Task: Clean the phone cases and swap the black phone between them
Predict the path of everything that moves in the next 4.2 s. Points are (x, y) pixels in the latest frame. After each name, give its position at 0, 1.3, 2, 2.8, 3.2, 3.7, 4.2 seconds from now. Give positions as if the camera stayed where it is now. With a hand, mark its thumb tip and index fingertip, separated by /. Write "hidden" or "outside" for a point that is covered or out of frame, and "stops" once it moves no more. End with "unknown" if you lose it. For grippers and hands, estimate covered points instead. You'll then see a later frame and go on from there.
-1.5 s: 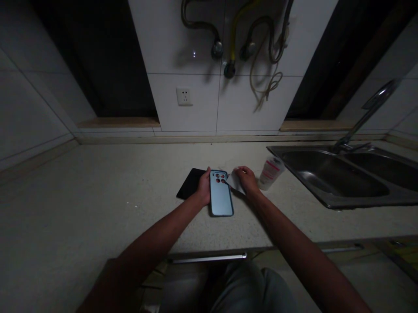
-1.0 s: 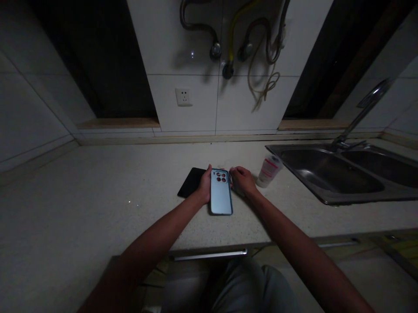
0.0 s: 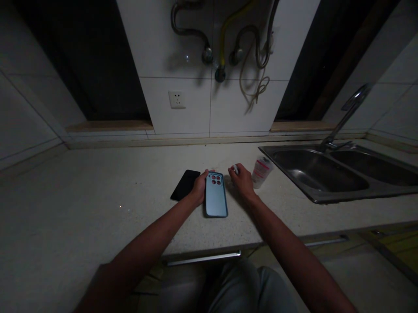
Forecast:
black-screen phone with white back: (185, 185) (185, 185) (191, 185) (188, 186) (187, 187) (189, 182) (210, 185)
white cleaning wipe: (235, 170) hidden hidden hidden hidden (230, 176) (228, 174)
left hand: (209, 170)/(215, 172) (219, 185)/(217, 175) (201, 178)/(195, 171) (200, 182)/(187, 176) (200, 182)/(186, 177) (202, 175)/(195, 172) (202, 168)/(213, 171)
right hand: (230, 169)/(231, 171) (222, 173)/(220, 176) (225, 172)/(225, 176) (225, 173)/(224, 177) (226, 173)/(225, 176) (233, 179)/(230, 176) (228, 168)/(230, 172)

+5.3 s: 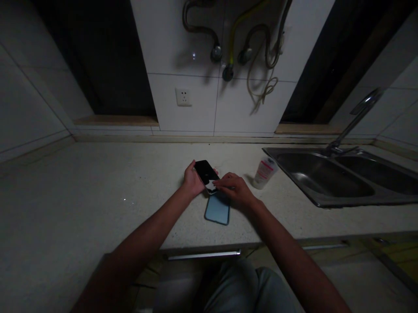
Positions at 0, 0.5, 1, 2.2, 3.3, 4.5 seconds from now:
black-screen phone with white back: (207, 176) (225, 193) (217, 185) (213, 184) (214, 189) (207, 175)
white cleaning wipe: (211, 185) (211, 182) (210, 179) (214, 168) hidden (209, 183)
left hand: (196, 161)/(210, 163) (215, 168)/(232, 177) (203, 165)/(217, 170) (212, 166)/(219, 171) (220, 172)/(231, 175) (203, 167)/(214, 164)
right hand: (218, 188)/(212, 186) (227, 173)/(223, 171) (215, 187)/(208, 186) (222, 180)/(214, 168) unknown

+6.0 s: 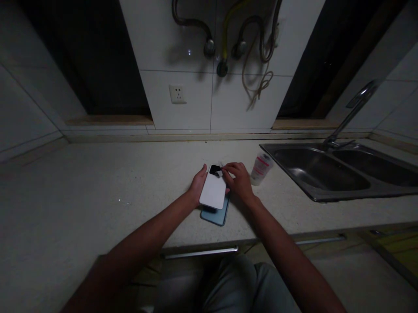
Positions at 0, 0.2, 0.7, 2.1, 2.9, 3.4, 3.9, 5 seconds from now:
black-screen phone with white back: (214, 188) (214, 187) (208, 180) (203, 178) (200, 176) (200, 181) (202, 186) (210, 192)
white cleaning wipe: (220, 170) (219, 172) (211, 192) (201, 187) (226, 169) hidden hidden hidden
left hand: (207, 165)/(222, 170) (207, 164)/(222, 171) (201, 164)/(218, 166) (198, 168)/(206, 165) (195, 165)/(202, 164) (208, 169)/(205, 169) (209, 167)/(205, 166) (216, 177)/(212, 171)
right hand: (223, 171)/(219, 171) (223, 171)/(218, 169) (212, 192)/(210, 194) (203, 193)/(201, 192) (231, 165)/(231, 169) (233, 174)/(235, 169) (230, 173)/(232, 181) unknown

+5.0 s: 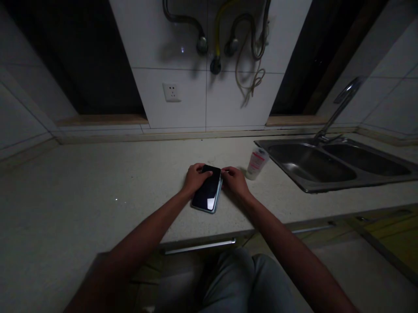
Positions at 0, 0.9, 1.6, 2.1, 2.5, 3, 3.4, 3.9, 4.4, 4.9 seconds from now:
blue phone case: (210, 198) (210, 189) (207, 183) (208, 184) (209, 183) (210, 180) (214, 176) (209, 183) (205, 184) (206, 184)
black-screen phone with white back: (207, 188) (209, 187) (206, 182) (208, 181) (209, 180) (210, 177) (214, 173) (209, 181) stops
left hand: (213, 173)/(208, 167) (210, 162)/(210, 167) (196, 159)/(199, 162) (199, 160)/(204, 163) (203, 165)/(207, 166) (207, 163)/(209, 170) (212, 185)/(206, 183) (206, 172)/(200, 178) (202, 172)/(198, 176) (194, 170)/(193, 177)

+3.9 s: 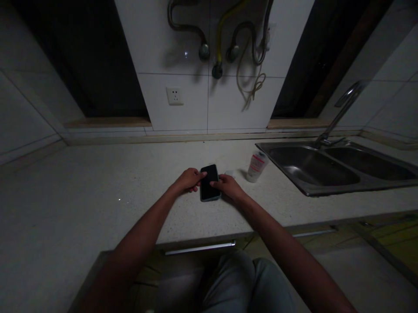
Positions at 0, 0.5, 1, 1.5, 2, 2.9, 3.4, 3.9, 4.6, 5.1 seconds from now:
blue phone case: (210, 184) (206, 186) (207, 185) (207, 185) (205, 185) (201, 178) stops
black-screen phone with white back: (210, 183) (206, 184) (207, 184) (207, 184) (205, 183) (201, 176) (203, 177) (202, 174) stops
left hand: (207, 174)/(201, 180) (203, 174)/(199, 178) (196, 171)/(194, 179) (197, 171)/(195, 178) (203, 175)/(199, 183) (195, 164)/(209, 172) (191, 163)/(214, 168) (190, 162)/(210, 167) (192, 166)/(206, 169) (192, 164)/(206, 172)
right hand: (210, 184)/(213, 185) (211, 182)/(214, 184) (226, 176)/(226, 180) (223, 177)/(223, 178) (210, 182)/(215, 175) (220, 172)/(221, 169) (215, 175)/(216, 172) (215, 173)/(215, 178) (210, 177)/(208, 185) (208, 178)/(206, 185)

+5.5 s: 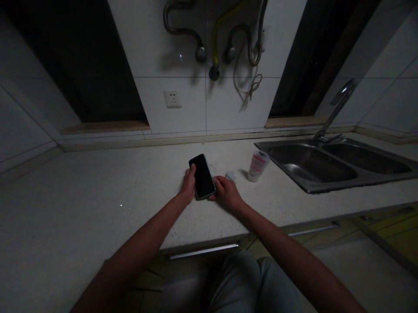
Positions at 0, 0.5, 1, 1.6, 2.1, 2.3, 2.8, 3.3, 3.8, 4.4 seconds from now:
blue phone case: (203, 178) (209, 176) (199, 170) (200, 174) (210, 173) (221, 172) (216, 176) (210, 189) stops
black-screen phone with white back: (202, 177) (204, 178) (200, 179) (200, 180) (209, 188) (205, 181) (189, 166) (186, 175) stops
left hand: (195, 165)/(199, 169) (213, 179)/(204, 168) (204, 180)/(201, 171) (199, 180)/(203, 175) (203, 187)/(213, 182) (203, 183)/(212, 180) (197, 172)/(185, 165) (193, 179)/(181, 174) stops
right hand: (213, 180)/(209, 184) (210, 184)/(207, 181) (206, 185)/(202, 179) (207, 183)/(210, 182) (220, 179)/(222, 181) (232, 170)/(232, 178) (234, 171)/(234, 168) (220, 188)/(220, 182) (219, 184)/(220, 181) (229, 175)/(232, 178)

